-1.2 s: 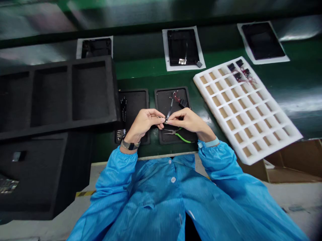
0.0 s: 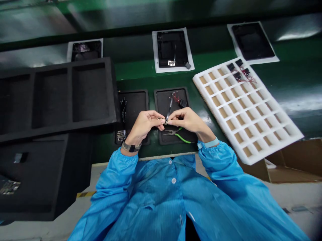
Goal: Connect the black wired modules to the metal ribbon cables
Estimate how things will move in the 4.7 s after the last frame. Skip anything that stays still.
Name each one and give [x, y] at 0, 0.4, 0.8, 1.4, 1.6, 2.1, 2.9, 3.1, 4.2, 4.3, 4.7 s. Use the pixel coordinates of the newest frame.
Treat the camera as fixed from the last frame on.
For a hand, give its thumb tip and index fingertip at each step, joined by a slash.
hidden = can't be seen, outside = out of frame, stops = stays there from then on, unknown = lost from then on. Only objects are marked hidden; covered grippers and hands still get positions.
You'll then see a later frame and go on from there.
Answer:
metal ribbon cable with small circuit board: [169, 112] [169, 112] [169, 112] [153, 112] [142, 117] [124, 127] [123, 129] [119, 130] stops
black module with red wires: hidden hidden hidden [170, 126] [164, 127] [141, 131] stops
left hand: [169, 121]/[164, 119] [169, 122]/[164, 120] [169, 122]/[164, 121] [154, 126]/[149, 125] [144, 130]/[141, 131] [121, 133]/[121, 134] [112, 140]/[114, 139] [88, 159]/[91, 157] outside outside outside
right hand: [167, 124]/[168, 124] [166, 124]/[167, 124] [166, 125]/[167, 125] [167, 131]/[164, 124] [163, 131]/[159, 127] [141, 134]/[136, 133] [143, 134]/[139, 130] [144, 133]/[140, 130] [140, 130]/[141, 124] [142, 131]/[144, 124] [145, 130]/[148, 126]

